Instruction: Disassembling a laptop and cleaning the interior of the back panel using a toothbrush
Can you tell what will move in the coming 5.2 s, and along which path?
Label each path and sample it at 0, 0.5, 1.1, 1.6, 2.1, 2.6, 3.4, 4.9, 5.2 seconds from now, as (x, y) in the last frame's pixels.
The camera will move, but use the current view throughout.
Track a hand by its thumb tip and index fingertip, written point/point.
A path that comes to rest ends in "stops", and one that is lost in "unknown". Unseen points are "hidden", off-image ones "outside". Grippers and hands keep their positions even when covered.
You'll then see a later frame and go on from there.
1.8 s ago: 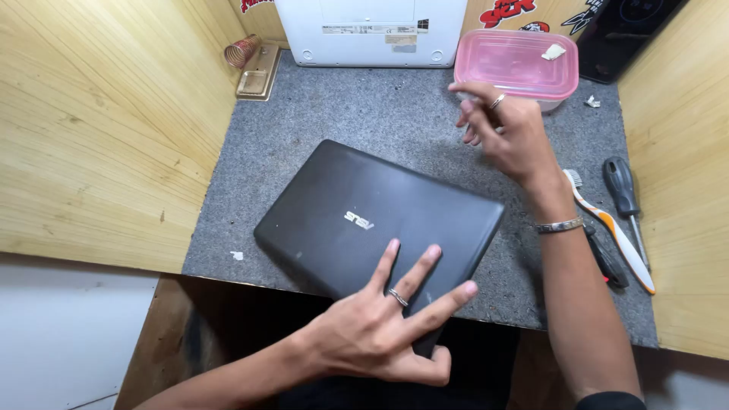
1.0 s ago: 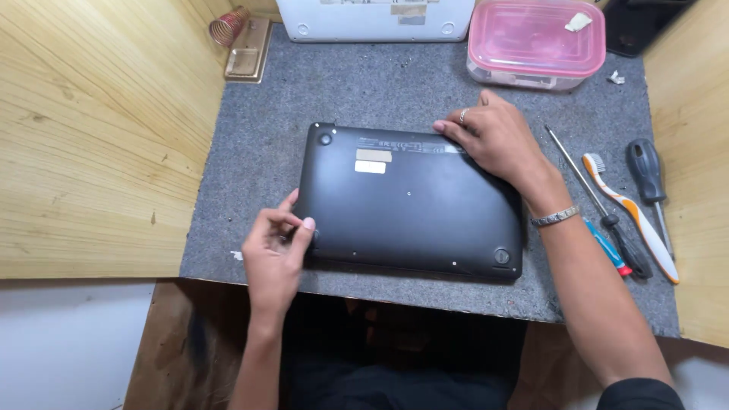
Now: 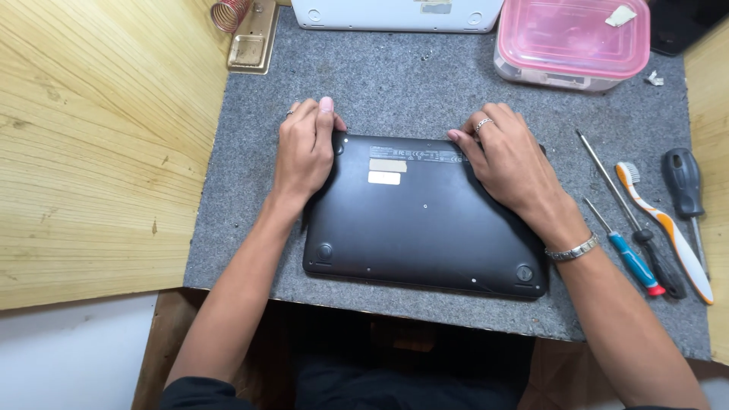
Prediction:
small teal screwdriver with red cap: (624, 248) (624, 248) (624, 248) (619, 251) (494, 155) (402, 140) (279, 265) (293, 322) (298, 298)
left hand: (328, 102)/(340, 131) (358, 117)/(345, 135) (363, 123)/(347, 137) (358, 123)/(345, 139) (369, 130)/(357, 141) (392, 174)/(394, 129) (259, 274)/(272, 242) (293, 315)/(291, 299) (289, 300)/(285, 306)
right hand: (452, 135)/(467, 138) (453, 133)/(467, 140) (509, 244)/(520, 191) (634, 251)/(639, 237) (493, 168)/(509, 129) (390, 154)/(412, 134) (338, 296)/(310, 256) (328, 282)/(306, 255) (337, 284)/(310, 250)

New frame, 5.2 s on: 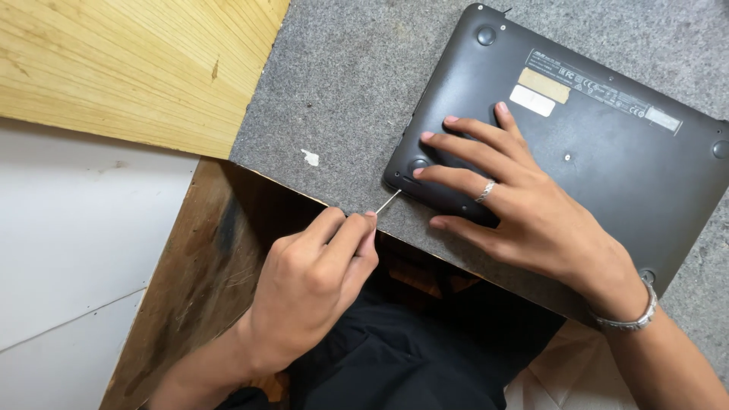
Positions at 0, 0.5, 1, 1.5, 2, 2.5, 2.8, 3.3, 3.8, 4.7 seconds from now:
small teal screwdriver with red cap: (364, 223) (371, 225) (357, 239) (382, 202) (386, 210) (372, 229) (374, 226) (408, 242) (407, 261) (380, 207)
left hand: (372, 228)/(366, 234) (375, 238)/(379, 226) (369, 236)/(372, 226) (384, 215)/(373, 217) (385, 226)/(381, 225) (378, 233)/(376, 233) (378, 231)/(378, 224) (410, 249)/(411, 250) (417, 256)/(415, 265) (399, 213)/(391, 214)
right hand: (433, 226)/(418, 174) (511, 119)/(554, 40) (503, 121)/(543, 46) (506, 120)/(545, 46) (507, 119)/(549, 48) (506, 119)/(547, 46) (505, 120)/(545, 49) (509, 121)/(552, 50) (509, 123)/(555, 52) (511, 121)/(559, 52)

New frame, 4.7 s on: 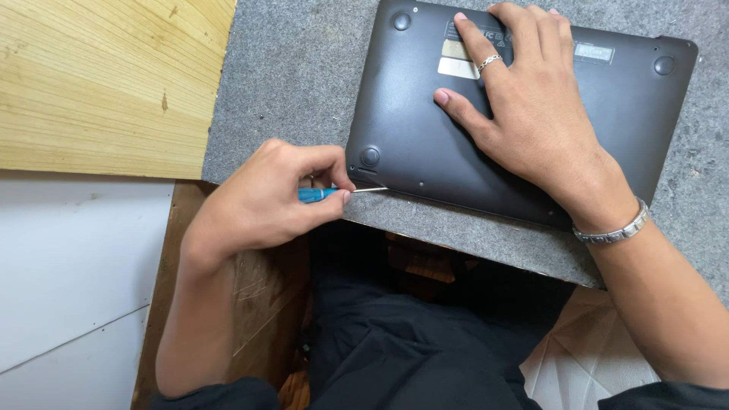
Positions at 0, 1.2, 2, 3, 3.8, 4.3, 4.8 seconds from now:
small teal screwdriver with red cap: (325, 194) (408, 219) (407, 214) (462, 258) (527, 237) (530, 235) (513, 229)
left hand: (344, 196)/(337, 198) (409, 232)/(409, 230) (404, 230)/(411, 213) (466, 265)/(474, 248) (520, 248)/(532, 233) (521, 247)/(531, 234) (503, 245)/(515, 231)
right hand: (437, 92)/(461, 18) (440, 94)/(463, 20) (533, 60)/(536, 16) (601, 87)/(597, 38) (714, 87)/(694, 52) (713, 86)/(691, 53) outside

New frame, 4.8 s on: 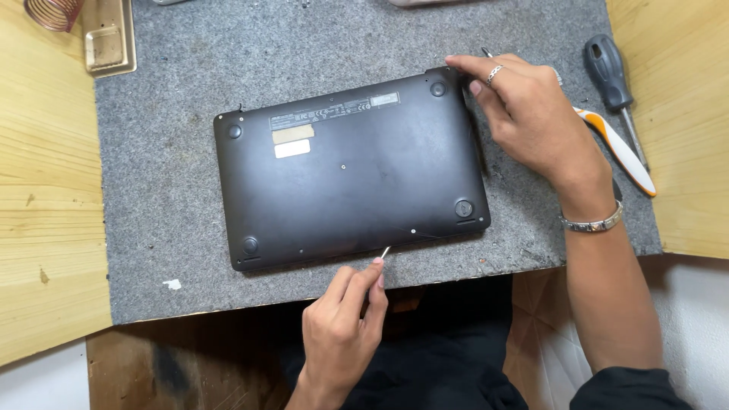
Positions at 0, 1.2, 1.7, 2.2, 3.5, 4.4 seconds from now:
black laptop back panel: (345, 170) (345, 170) (343, 168) (339, 171) (347, 162) (325, 66)
small teal screwdriver with red cap: (378, 262) (189, 279) (219, 264) (206, 275) (213, 275) outside
left hand: (376, 278)/(380, 262) (232, 277)/(194, 271) (271, 266)/(220, 259) (261, 268)/(213, 278) (275, 264)/(222, 233) (97, 72)/(16, 112)
right hand: (474, 85)/(449, 61) (455, 98)/(436, 71) (458, 93)/(443, 68) (459, 105)/(456, 65) (458, 89)/(462, 48) (502, 57)/(461, 113)

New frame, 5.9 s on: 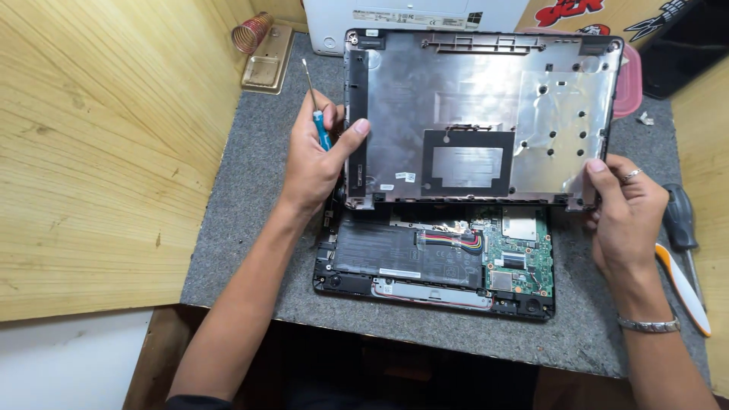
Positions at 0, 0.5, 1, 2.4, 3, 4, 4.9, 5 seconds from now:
black laptop back panel: (478, 120) (472, 114) (474, 109) (486, 170) (474, 196) (471, 198) (460, 195) (459, 195)
small teal screwdriver with red cap: (319, 117) (300, 113) (290, 110) (342, 164) (300, 118) (318, 126) (358, 145) (366, 149)
left hand: (364, 123)/(327, 128) (341, 117)/(311, 120) (331, 120)/(298, 121) (345, 133)/(353, 167) (337, 107)/(310, 125) (369, 126)/(327, 137) (393, 141)/(363, 149) (414, 160)/(386, 165)
right hand: (594, 162)/(590, 172) (644, 167)/(593, 156) (626, 179)/(604, 173) (612, 168)/(605, 129) (582, 187)/(595, 134) (573, 187)/(589, 135) (562, 187)/(578, 140) (562, 187)/(578, 140)

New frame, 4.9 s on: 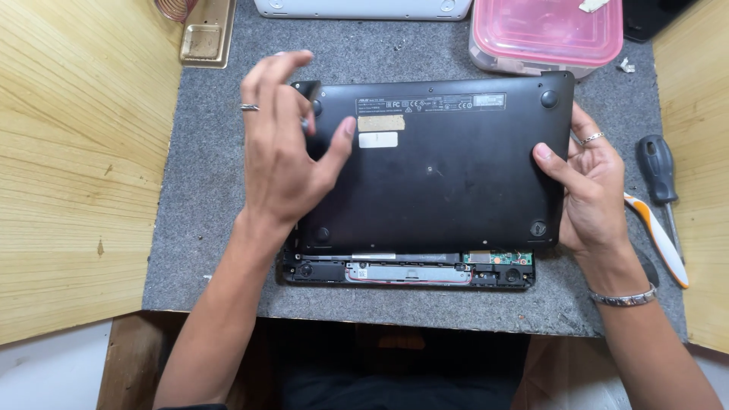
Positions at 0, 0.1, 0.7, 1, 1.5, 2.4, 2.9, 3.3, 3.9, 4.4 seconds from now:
black laptop back panel: (431, 167) (429, 168) (425, 162) (429, 160) (433, 152) (443, 180) (438, 210) (315, 212) (111, 117) (117, 106)
small teal screwdriver with red cap: (305, 123) (315, 126) (407, 158) (405, 152) (267, 104) (254, 104) (297, 230) (180, 317) hidden hidden
left hand: (345, 115)/(312, 127) (371, 135)/(341, 143) (422, 151)/(387, 156) (430, 158)/(389, 152) (302, 83)/(291, 88) (291, 102)/(263, 117) (317, 215)/(322, 177) (155, 290)/(191, 298) (133, 196)/(131, 196) (138, 177)/(135, 184)
right hand: (537, 151)/(553, 97) (537, 152)/(553, 97) (539, 150)/(563, 89) (541, 149)/(569, 86) (541, 140)/(560, 91) (561, 138)/(556, 104) (557, 141)/(538, 103) (569, 132)/(552, 120) (551, 142)/(539, 134) (549, 142)/(538, 139)

